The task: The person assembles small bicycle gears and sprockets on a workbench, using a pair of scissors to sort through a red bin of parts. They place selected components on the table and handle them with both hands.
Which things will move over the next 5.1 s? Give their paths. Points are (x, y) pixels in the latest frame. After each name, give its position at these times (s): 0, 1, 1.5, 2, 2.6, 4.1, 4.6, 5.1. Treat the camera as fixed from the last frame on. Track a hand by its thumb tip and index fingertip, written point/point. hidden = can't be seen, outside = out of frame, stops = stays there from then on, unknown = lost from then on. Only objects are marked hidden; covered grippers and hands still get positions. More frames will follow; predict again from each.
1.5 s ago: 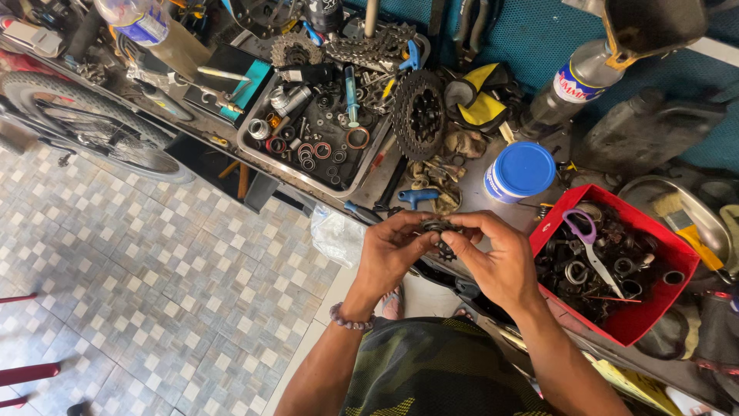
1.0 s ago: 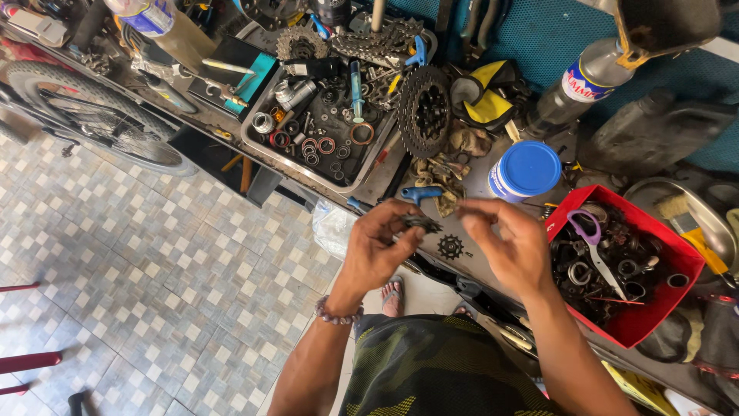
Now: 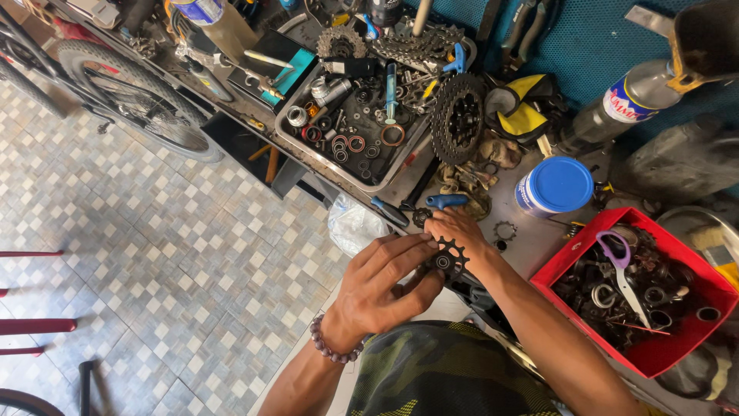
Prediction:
small black toothed pulley wheel: (447, 260) (454, 262) (448, 286) (465, 300) (471, 301) (473, 301) (473, 283) (474, 237)
left hand: (435, 272)/(437, 275) (443, 275)/(444, 280) (439, 297)/(436, 303) (453, 311)/(452, 312) (471, 310)/(464, 304) (456, 303)/(451, 291) (457, 293)/(448, 276) (462, 252)/(458, 237)
right hand: (437, 241)/(431, 236) (432, 246)/(418, 233) (428, 245)/(427, 239) (493, 226)/(490, 211) (492, 311)/(482, 290) (480, 317)/(475, 287) (466, 298)/(479, 274) (480, 250)/(481, 241)

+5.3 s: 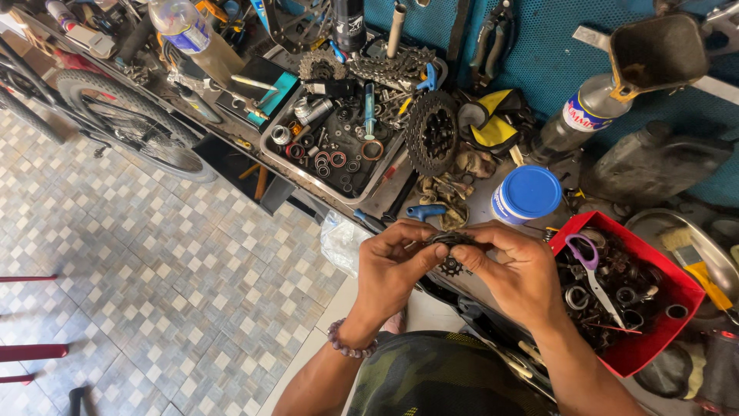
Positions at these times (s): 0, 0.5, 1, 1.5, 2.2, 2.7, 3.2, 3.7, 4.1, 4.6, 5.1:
small black toothed pulley wheel: (449, 238) (446, 239) (431, 238) (425, 229) (450, 239) (479, 274) (485, 290) (480, 287) (477, 281) (476, 287) (486, 292)
left hand: (440, 250)/(436, 237) (440, 245)/(440, 237) (430, 235)/(449, 222) (424, 223)/(434, 223) (447, 241)/(449, 236) (472, 288)/(473, 263) (478, 308)/(480, 277) (469, 299)/(477, 276) (469, 293)/(477, 270) (468, 298)/(478, 281) (475, 305)/(485, 283)
right hand: (459, 254)/(456, 241) (455, 252)/(456, 241) (439, 327)/(455, 223) (484, 332)/(479, 293) (499, 280)/(511, 247) (482, 284)/(495, 267) (484, 301)/(505, 282) (497, 305)/(519, 274) (517, 299)/(493, 236) (504, 296)/(476, 241) (514, 301)/(477, 244)

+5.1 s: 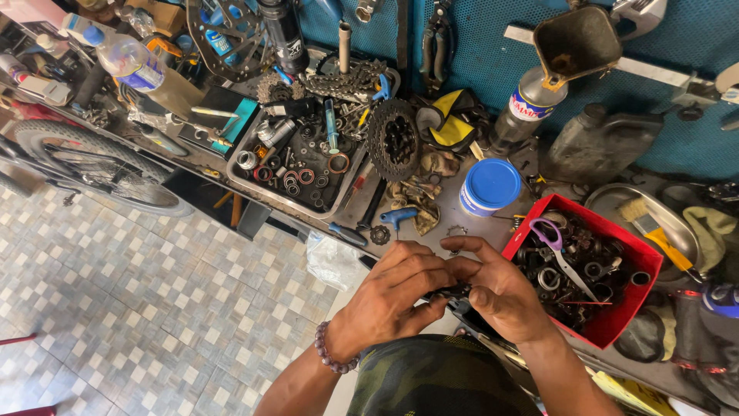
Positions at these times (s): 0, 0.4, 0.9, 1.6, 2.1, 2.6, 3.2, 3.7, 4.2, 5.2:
small black toothed pulley wheel: (453, 290) (456, 288) (452, 287) (441, 278) (438, 273) (440, 267) (435, 265) (439, 270) (440, 267) (444, 264)
left hand: (444, 304)/(448, 282) (446, 301)/(451, 282) (446, 302)/(450, 284) (442, 288)/(435, 272) (438, 284)/(432, 268) (436, 280)/(430, 265) (435, 273)/(432, 259) (439, 276)/(437, 266) (441, 274)/(437, 265) (441, 269)/(440, 264)
right hand: (478, 296)/(443, 244) (480, 292)/(449, 245) (474, 292)/(449, 257) (463, 295)/(470, 271) (458, 283)/(466, 269) (457, 276)/(465, 265) (443, 294)/(447, 243) (441, 293)/(437, 248) (441, 292)/(439, 246) (446, 316)/(434, 232)

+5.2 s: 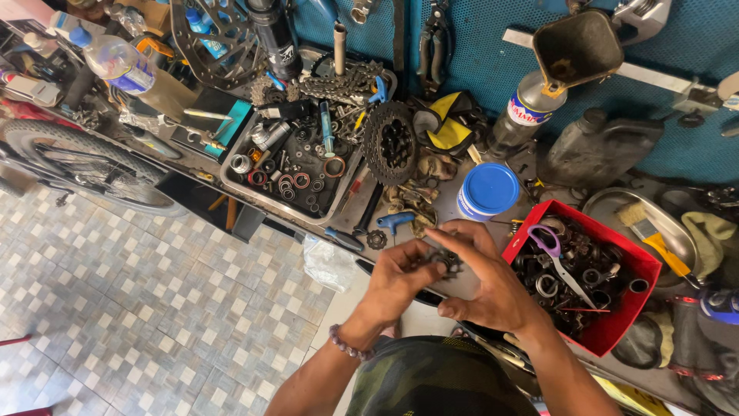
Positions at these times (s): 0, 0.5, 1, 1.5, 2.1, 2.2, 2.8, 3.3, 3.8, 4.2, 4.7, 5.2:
small black toothed pulley wheel: (442, 263) (433, 237) (460, 256) (430, 231) (437, 258) (437, 256) (443, 256) (438, 258) (420, 254) (409, 240) (428, 232) (427, 227)
left hand: (440, 269)/(439, 264) (435, 243)/(431, 244) (455, 265)/(453, 257) (428, 238)/(426, 232) (429, 263)/(433, 264) (428, 260)/(432, 262) (434, 258)/(435, 251) (431, 260)/(430, 250) (416, 255)/(417, 244) (405, 241)/(407, 233) (421, 232)/(420, 223) (699, 193)/(736, 241)
right hand: (445, 318)/(432, 233) (468, 316)/(452, 229) (461, 310)/(446, 228) (457, 260)/(462, 238) (436, 274)/(445, 262) (435, 272)/(444, 262) (457, 254)/(443, 245) (449, 254)/(440, 248) (433, 254)/(420, 235) (428, 239)/(421, 225) (448, 231)/(440, 224) (469, 201)/(488, 186)

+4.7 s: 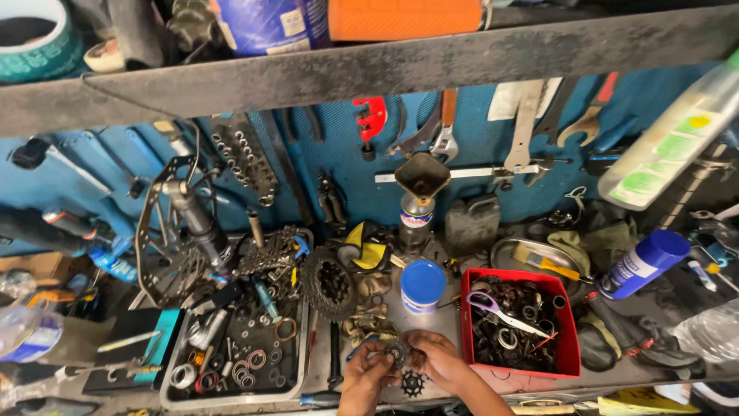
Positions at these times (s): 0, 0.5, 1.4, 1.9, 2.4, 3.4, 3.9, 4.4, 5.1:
small black toothed pulley wheel: (395, 352) (388, 352) (436, 316) (452, 293) (390, 338) (410, 333) stops
purple-handled scissors: (499, 312) (499, 312) (499, 312) (499, 312) (499, 312) (561, 274) (589, 302) (571, 312) (580, 296)
left hand: (390, 356)/(386, 347) (544, 241)/(584, 262) (644, 182)/outside (601, 173)/(721, 184) (381, 342)/(376, 326) (505, 366)/(506, 321) (496, 327)/(507, 296) (498, 303)/(518, 288) (485, 365)/(490, 344)
right hand: (413, 342)/(404, 339) (414, 309)/(422, 289) (590, 146)/(603, 99) (648, 332)/(632, 307) (588, 314)/(585, 299) (536, 301)/(530, 283) (570, 329)/(568, 320) (552, 337)/(548, 322) (565, 318)/(561, 306)

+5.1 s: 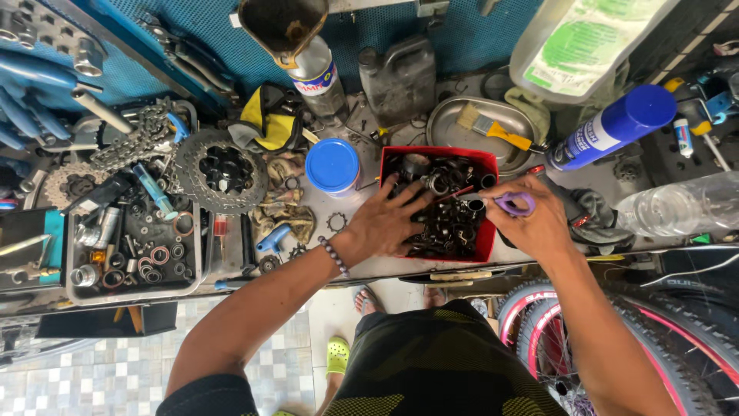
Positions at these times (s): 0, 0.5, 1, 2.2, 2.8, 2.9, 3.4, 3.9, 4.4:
purple-handled scissors: (497, 200) (459, 228) (490, 229) (501, 245) (480, 246) (470, 241) (452, 254) (465, 244) (469, 243)
left hand: (404, 253)/(413, 229) (399, 240)/(410, 212) (400, 238)/(409, 210) (405, 257)/(412, 254) (398, 250)/(400, 245) stops
right hand: (489, 206)/(486, 192) (445, 231)/(446, 221) (477, 242)/(478, 228) (489, 252)/(488, 239) (471, 254)/(471, 242) (456, 249)/(458, 240) (445, 260)/(443, 250) (456, 253)/(454, 239) (465, 251)/(462, 236)

